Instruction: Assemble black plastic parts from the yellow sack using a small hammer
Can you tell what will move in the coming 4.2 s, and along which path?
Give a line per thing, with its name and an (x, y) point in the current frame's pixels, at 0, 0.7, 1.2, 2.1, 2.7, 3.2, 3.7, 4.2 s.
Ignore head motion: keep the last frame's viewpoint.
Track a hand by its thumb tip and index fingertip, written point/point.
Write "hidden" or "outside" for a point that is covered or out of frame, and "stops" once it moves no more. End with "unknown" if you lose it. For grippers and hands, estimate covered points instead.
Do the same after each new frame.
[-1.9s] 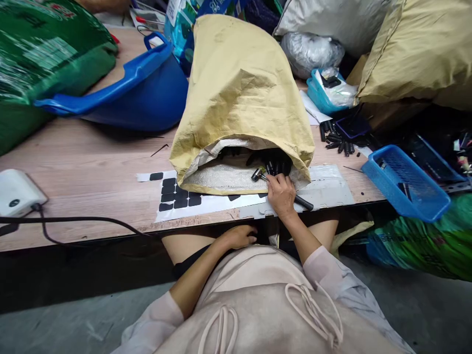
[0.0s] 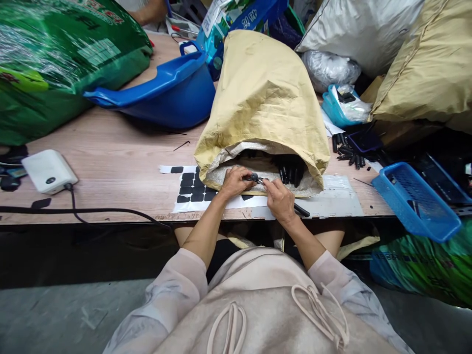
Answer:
small hammer with black handle: (277, 193) (290, 193) (289, 192) (288, 192) (291, 196) (287, 195) stops
black plastic tube part: (251, 178) (257, 183) (260, 188) hidden hidden hidden hidden hidden
black plastic tube part: hidden hidden hidden hidden hidden (267, 161) (250, 177) (263, 183)
left hand: (256, 183)/(254, 180) (255, 185)/(254, 182) (259, 191)/(256, 191) (264, 236)/(265, 230) (285, 168)/(278, 172) (272, 164)/(268, 164) (248, 179)/(248, 176) (261, 186)/(260, 182)
right hand: (268, 185)/(263, 179) (281, 183)/(278, 177) (279, 184)/(277, 179) (279, 185)/(277, 180) (277, 188)/(275, 186) (277, 188)/(274, 185) (280, 185)/(276, 179) (280, 184)/(276, 176)

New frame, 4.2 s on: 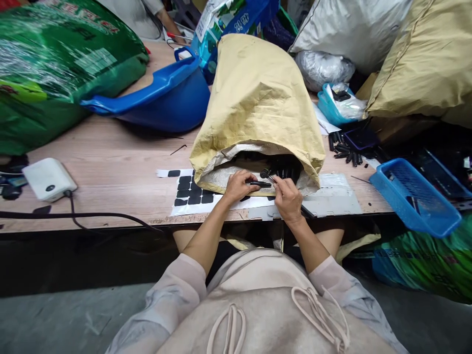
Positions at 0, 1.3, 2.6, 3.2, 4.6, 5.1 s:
small hammer with black handle: (285, 193) (292, 194) (290, 196) (288, 196) (275, 194) (281, 197)
left hand: (257, 187)/(256, 183) (254, 190)/(254, 185) (263, 236)/(264, 232) (258, 164)/(256, 162) (254, 184)/(251, 184) (254, 185)/(253, 182)
right hand: (276, 184)/(272, 176) (281, 186)/(277, 182) (279, 188)/(277, 184) (278, 188)/(277, 183) (264, 186)/(257, 179) (271, 187)/(264, 180)

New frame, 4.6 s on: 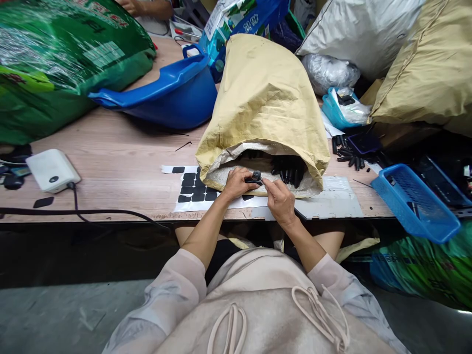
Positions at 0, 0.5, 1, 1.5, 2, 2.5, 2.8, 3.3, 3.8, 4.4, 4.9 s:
small hammer with black handle: (278, 195) (284, 197) (292, 197) (290, 197) (289, 197) (290, 197) (290, 198) (290, 198) (287, 195) (286, 195) (295, 198)
black plastic tube part: (252, 180) (254, 181) (252, 184) (264, 215) hidden hidden hidden hidden hidden hidden hidden
black plastic tube part: hidden hidden hidden hidden hidden hidden hidden (251, 166) (260, 181) stops
left hand: (258, 184)/(254, 183) (257, 185)/(256, 181) (251, 188)/(253, 184) (266, 221)/(265, 216) (261, 235)/(262, 230) (276, 216)/(275, 219) (276, 168)/(272, 167) (252, 172)/(248, 171) (258, 184)/(259, 180) stops
right hand: (268, 186)/(261, 179) (275, 187)/(268, 180) (282, 188)/(278, 183) (280, 189)/(277, 184) (279, 189)/(277, 184) (279, 189)/(276, 185) (279, 190)/(275, 188) (279, 191)/(275, 188) (279, 185)/(273, 177) (276, 186)/(268, 177) (285, 188)/(281, 183)

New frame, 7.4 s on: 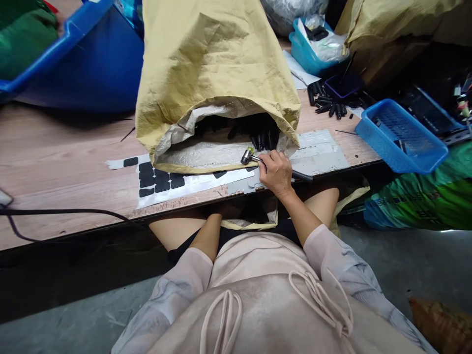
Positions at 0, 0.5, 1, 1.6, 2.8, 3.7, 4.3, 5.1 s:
small hammer with black handle: (274, 165) (274, 166) (275, 167) (274, 167) (261, 165) (277, 171) stops
black plastic tube part: hidden hidden hidden hidden (233, 155) (237, 151) (258, 219) hidden
right hand: (260, 162)/(259, 159) (260, 162)/(259, 158) (260, 162)/(259, 159) (260, 162)/(259, 160) (247, 157)/(239, 149) (263, 164)/(259, 159) stops

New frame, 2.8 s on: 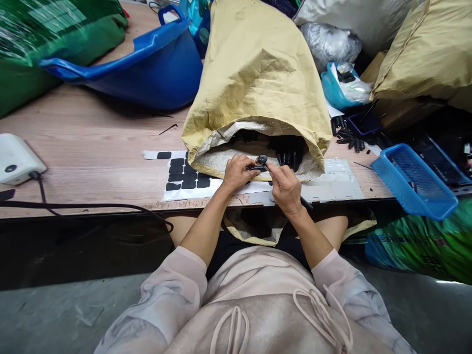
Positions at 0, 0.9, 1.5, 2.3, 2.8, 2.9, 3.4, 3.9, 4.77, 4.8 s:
small hammer with black handle: (283, 182) (295, 190) (294, 188) (294, 188) (293, 189) (293, 189) (294, 188) (286, 182) (295, 190) (295, 192)
black plastic tube part: (256, 167) (260, 164) (273, 234) hidden hidden hidden hidden hidden hidden hidden
left hand: (258, 171)/(257, 168) (254, 164)/(255, 166) (267, 231)/(269, 228) (263, 235)/(265, 232) (270, 161)/(277, 155) (268, 164)/(272, 159) (257, 172)/(255, 167) (258, 173)/(257, 169) (258, 166)/(256, 168) (258, 165)/(256, 168)
right hand: (272, 173)/(265, 163) (283, 180)/(279, 176) (281, 181)/(279, 177) (280, 181)/(278, 178) (279, 182)/(278, 178) (280, 181)/(278, 177) (282, 181)/(278, 177) (273, 173)/(266, 164) (283, 182)/(278, 175) (283, 183)/(277, 178)

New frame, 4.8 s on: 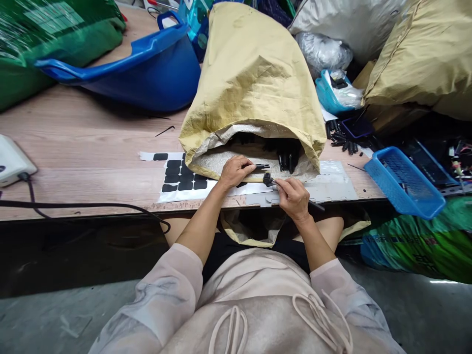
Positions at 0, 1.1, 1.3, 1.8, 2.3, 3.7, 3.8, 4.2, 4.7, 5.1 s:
small hammer with black handle: (291, 193) (294, 189) (293, 189) (293, 189) (292, 189) (279, 185) (284, 184) (287, 186) (289, 193) (293, 192)
black plastic tube part: (257, 166) (257, 228) hidden hidden hidden hidden hidden hidden hidden hidden
left hand: (254, 166)/(253, 169) (257, 229)/(254, 229) (253, 220)/(255, 216) (280, 217)/(275, 221) (283, 160)/(275, 161) (253, 175)/(251, 170) (253, 175)/(251, 170) (251, 175)/(251, 170) (250, 174)/(251, 170) (250, 178)/(251, 173)
right hand: (279, 184)/(274, 179) (282, 180)/(279, 175) (281, 181)/(279, 176) (281, 181)/(278, 176) (280, 182)/(279, 175) (268, 174)/(261, 166) (271, 173)/(264, 164) (278, 176)/(272, 168) (277, 186)/(274, 181) (281, 183)/(279, 178)

